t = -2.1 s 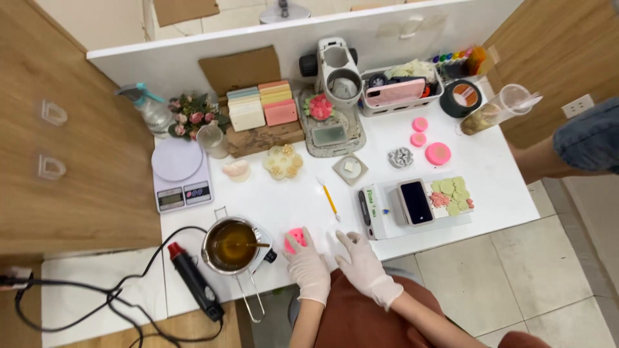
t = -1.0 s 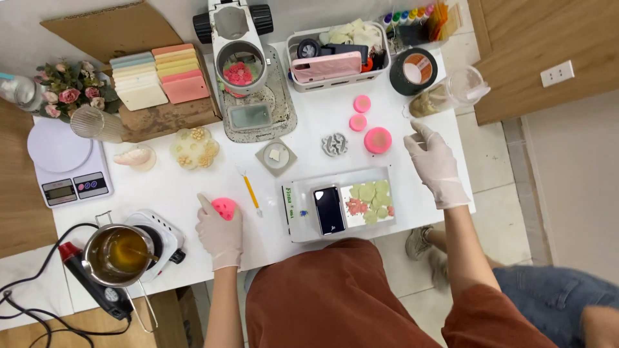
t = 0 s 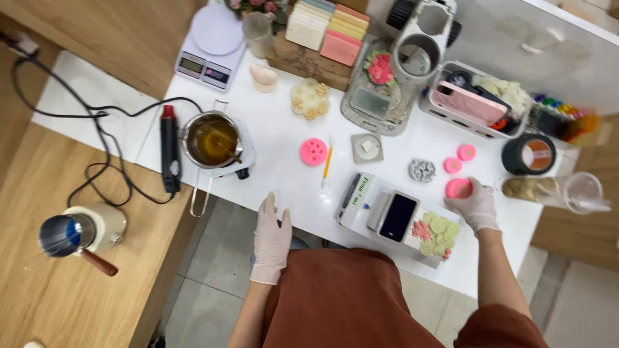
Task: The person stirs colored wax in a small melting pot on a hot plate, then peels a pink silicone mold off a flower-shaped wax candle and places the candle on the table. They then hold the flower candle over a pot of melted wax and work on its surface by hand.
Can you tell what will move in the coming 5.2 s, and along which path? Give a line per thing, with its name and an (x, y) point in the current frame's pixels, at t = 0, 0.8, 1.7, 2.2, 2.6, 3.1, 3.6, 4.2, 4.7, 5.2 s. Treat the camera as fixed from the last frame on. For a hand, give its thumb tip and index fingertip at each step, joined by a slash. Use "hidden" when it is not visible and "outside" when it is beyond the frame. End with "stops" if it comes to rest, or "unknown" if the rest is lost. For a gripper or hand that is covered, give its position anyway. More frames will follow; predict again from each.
large round pink silicone flower mold: (458, 189) (445, 175) (454, 200) (333, 277) (235, 333) (206, 321) (212, 307) (218, 295) (257, 270) (265, 277)
coral flower-shaped wax candle: (460, 189) (443, 177) (410, 196) (334, 233) (312, 241) (286, 238) (295, 233) (298, 222) (307, 212) (311, 221)
left hand: (288, 212)/(271, 191) (306, 215)/(299, 194) (370, 196)/(363, 162) (343, 221)/(330, 190) (317, 225)/(312, 199) (279, 211)/(289, 200) (284, 201)/(298, 194) (287, 195)/(301, 181) (285, 188)/(306, 189) (285, 190)/(300, 199)
right hand: (446, 201)/(472, 177) (430, 191)/(454, 163) (393, 225)/(405, 163) (351, 238)/(359, 177) (346, 205)/(341, 207) (323, 200)/(315, 210) (340, 197)/(328, 211) (351, 187)/(331, 193) (352, 172)/(333, 180) (354, 176)/(340, 193)

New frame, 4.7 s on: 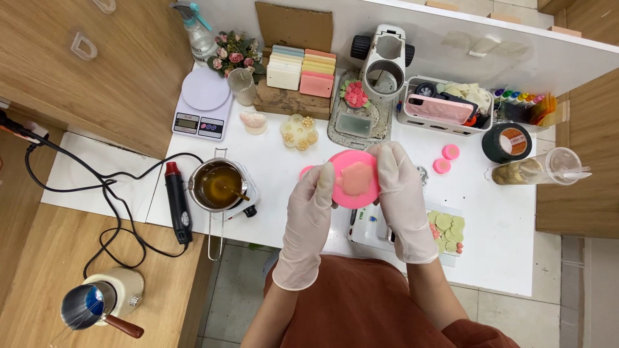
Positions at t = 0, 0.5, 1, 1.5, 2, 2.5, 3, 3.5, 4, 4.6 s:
large round pink silicone flower mold: (354, 179) (360, 187) (365, 190) (361, 189) (358, 175) (371, 180) (362, 177) (353, 175) (356, 188) (380, 176)
coral flower-shaped wax candle: (356, 179) (361, 187) (367, 190) (362, 190) (359, 176) (374, 181) (361, 177) (351, 174) (354, 189) (379, 181)
left hand: (329, 168)/(343, 174) (329, 169)/(339, 183) (330, 168)/(349, 179) (350, 171)/(355, 165) (339, 163)/(344, 166) (346, 161)/(350, 177) (343, 152)/(350, 160) (327, 158)/(338, 165) (327, 162)/(343, 163) (367, 158)/(369, 163)
right hand: (386, 149)/(366, 163) (386, 155)/(374, 175) (400, 155)/(376, 168) (383, 155)/(377, 171) (391, 157)/(371, 161) (413, 158)/(380, 162) (388, 149)/(372, 156) (377, 163)/(371, 174) (385, 166)/(377, 178) (394, 155)/(390, 159)

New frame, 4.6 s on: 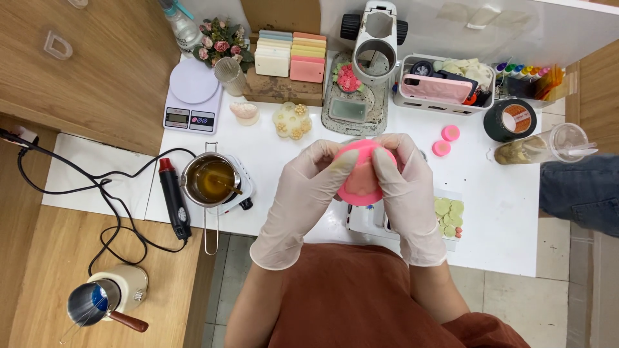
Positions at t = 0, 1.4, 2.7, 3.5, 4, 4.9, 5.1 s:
large round pink silicone flower mold: (364, 173) (358, 187) (346, 182) (344, 187) (342, 176) (349, 193) (340, 193)
coral flower-shaped wax candle: (363, 179) (360, 190) (346, 186) (346, 190) (341, 177) (351, 194) (341, 194)
left hand: (349, 156)/(352, 161) (343, 159)/(348, 166) (325, 161)/(332, 159) (324, 162)/(330, 162) (327, 152)/(336, 154) (335, 163)/(343, 167) (328, 163)/(333, 171)
right hand: (377, 151)/(374, 155) (364, 158)/(366, 161) (360, 156)/(358, 169) (359, 154)/(356, 166) (359, 151)/(347, 156) (361, 162)/(364, 172) (351, 164)/(354, 174)

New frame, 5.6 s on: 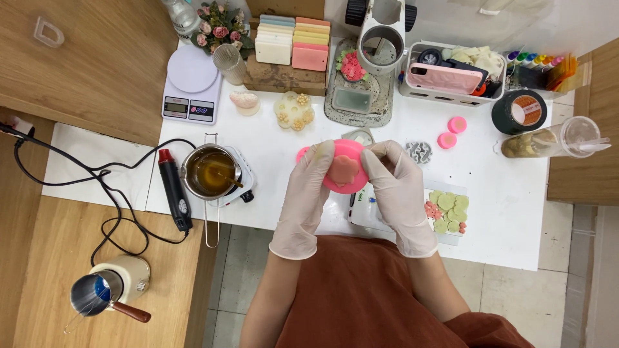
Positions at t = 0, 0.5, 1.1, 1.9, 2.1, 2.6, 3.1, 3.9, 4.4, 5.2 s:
large round pink silicone flower mold: (345, 166) (347, 166) (359, 182) (357, 182) (357, 183) (361, 187) (360, 197) (356, 186) (360, 175) (340, 160)
coral flower-shaped wax candle: (343, 169) (346, 170) (358, 183) (358, 184) (358, 184) (361, 190) (360, 201) (360, 186) (363, 176) (341, 162)
left hand: (323, 146)/(337, 145) (325, 147)/(336, 145) (339, 158)/(351, 156) (332, 150)/(342, 166) (328, 151)/(342, 161) (328, 154)/(349, 157) (332, 159)/(349, 156) (322, 157)/(341, 150) (325, 158)/(340, 153) (309, 154)/(319, 150)
right hand: (365, 155)/(363, 157) (363, 158)/(372, 158) (383, 157)/(379, 176) (391, 159)/(383, 180) (395, 159)/(388, 183) (398, 160)/(376, 172) (392, 166)/(367, 174) (371, 157)/(353, 144) (374, 138)/(365, 148) (359, 139)/(345, 146)

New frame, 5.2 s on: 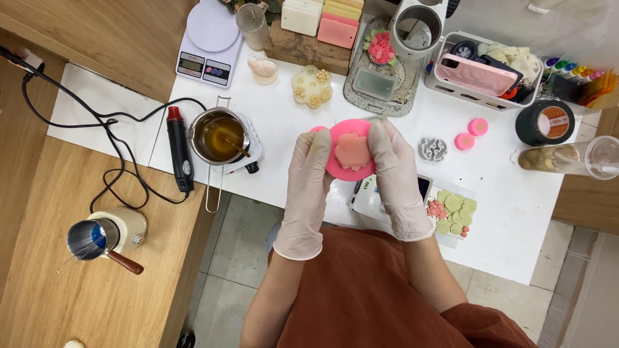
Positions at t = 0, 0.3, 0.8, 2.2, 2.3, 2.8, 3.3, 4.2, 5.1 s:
large round pink silicone flower mold: (351, 150) (350, 157) (351, 173) (360, 164) (354, 158) (351, 157) (352, 175) (353, 146) (461, 125)
coral flower-shaped wax candle: (352, 152) (349, 160) (348, 179) (358, 168) (347, 162) (349, 162) (343, 182) (338, 163) (361, 157)
left hand: (319, 139)/(330, 136) (314, 136)/(335, 132) (314, 140)/(344, 148) (330, 140)/(349, 136) (327, 139)/(345, 136) (319, 145)/(337, 139) (310, 150)/(344, 147) (312, 137)/(347, 123) (326, 128)/(386, 115)
right hand: (374, 130)/(358, 135) (380, 134)/(363, 142) (384, 142)/(368, 156) (404, 125)/(373, 137) (402, 130)/(367, 139) (375, 143)/(369, 146) (379, 156)/(369, 157) (357, 166)/(373, 145) (501, 130)/(483, 125)

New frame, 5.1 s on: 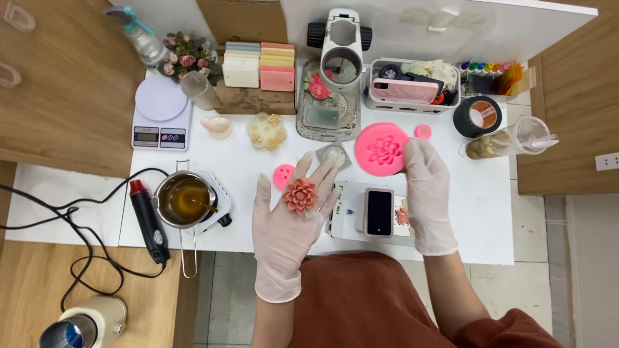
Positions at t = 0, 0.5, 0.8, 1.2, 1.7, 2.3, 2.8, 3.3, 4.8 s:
large round pink silicone flower mold: (382, 149) (503, 170) (456, 191) (415, 159) (363, 153) (349, 127) stops
coral flower-shaped wax candle: (300, 195) (324, 176) (308, 184) (281, 204) (291, 216) (333, 209) (374, 183) (417, 139) (349, 129)
left hand: (263, 176)/(313, 154) (291, 150)/(340, 139) (282, 162)/(321, 150) (249, 186)/(287, 167) (255, 203)/(302, 183) (295, 191)/(345, 190) (312, 187)/(356, 189) (263, 188)/(305, 179) (258, 203)/(284, 196)
right hand: (414, 147)/(402, 145) (520, 167)/(519, 172) (466, 186)/(469, 192) (429, 153)/(423, 160) (368, 146)/(373, 145) (341, 229)/(325, 177) (375, 204)/(370, 159) (408, 147)/(420, 123) (394, 135)/(400, 113)

